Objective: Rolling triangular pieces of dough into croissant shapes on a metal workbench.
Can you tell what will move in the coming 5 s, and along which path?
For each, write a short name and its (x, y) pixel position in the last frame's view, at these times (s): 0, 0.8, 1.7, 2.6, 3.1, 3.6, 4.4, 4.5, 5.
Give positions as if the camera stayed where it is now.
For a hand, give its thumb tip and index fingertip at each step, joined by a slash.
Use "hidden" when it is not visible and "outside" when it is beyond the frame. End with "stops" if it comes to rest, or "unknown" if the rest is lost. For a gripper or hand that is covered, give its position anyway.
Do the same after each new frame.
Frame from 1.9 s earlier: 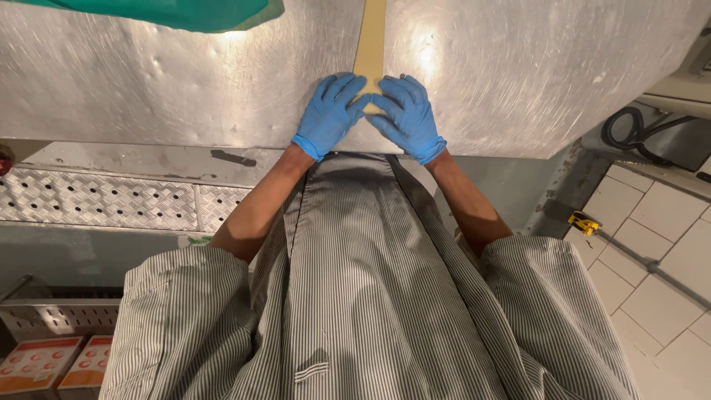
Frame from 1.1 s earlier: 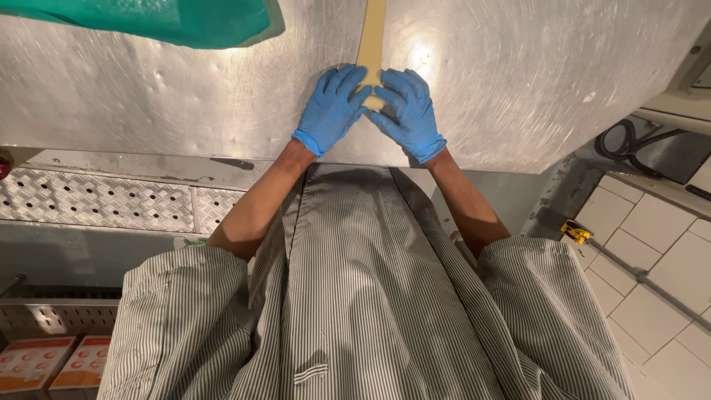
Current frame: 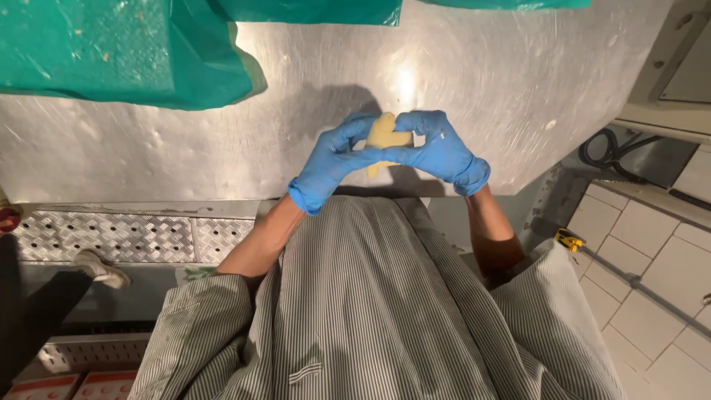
dough piece rolled into a croissant: (383, 141) (377, 161) (375, 155) (374, 149) (370, 153) (365, 150) (368, 139) (361, 139) (313, 124)
left hand: (375, 153)/(381, 124) (370, 167)/(377, 143) (364, 163)/(373, 138) (363, 163)/(372, 137) (363, 160)/(374, 132) (367, 160)/(374, 126) (361, 155)/(365, 119) (361, 154)/(362, 116) (311, 135)/(315, 105)
right hand: (387, 157)/(392, 136) (396, 167)/(414, 161) (393, 160)/(407, 157) (389, 156)/(402, 153) (391, 152)/(401, 152) (389, 150)/(399, 148) (387, 142)/(393, 142) (380, 142)/(388, 141) (328, 107)/(320, 73)

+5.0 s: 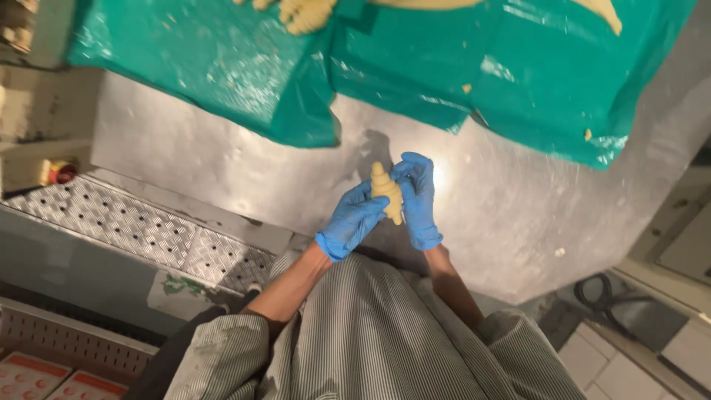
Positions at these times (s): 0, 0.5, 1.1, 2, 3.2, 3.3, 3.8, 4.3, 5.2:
dough piece rolled into a croissant: (387, 192) outside outside stops
flat dough triangle: (598, 8) (598, 8) (598, 8) (550, 9) (641, 85) (690, 71) (450, 189) (424, 207) (425, 198)
left hand: (382, 200)/(391, 178) outside outside (406, 212)/(418, 193) (424, 232)/(430, 195) (446, 248)/(463, 214) (439, 191)/(446, 185) (419, 213)/(423, 193) (407, 256)/(428, 225)
right hand: (399, 182)/(404, 157) (404, 163)/(435, 141) (442, 182)/(455, 172) outside (686, 97)/(690, 84) outside (467, 220)/(471, 204) (458, 197)/(436, 189) (449, 182)/(439, 177)

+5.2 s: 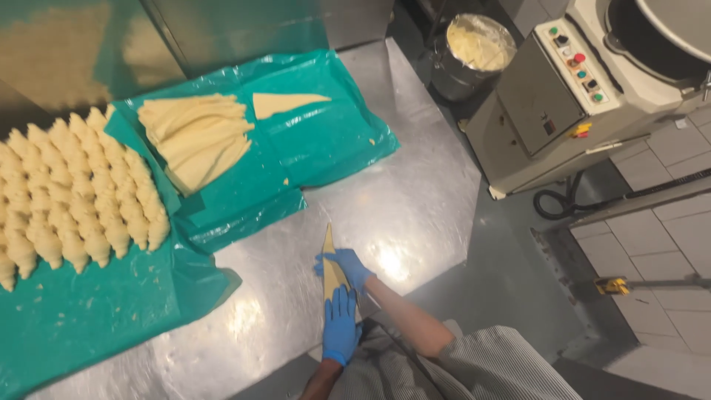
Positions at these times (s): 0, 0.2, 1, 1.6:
left hand: (362, 326)/(349, 290) (360, 324)/(349, 289) (358, 340)/(348, 307) (363, 344)/(353, 312)
right hand: (324, 252)/(317, 255) (319, 238)/(313, 244) (295, 193)/(289, 201) (295, 183)/(290, 191)

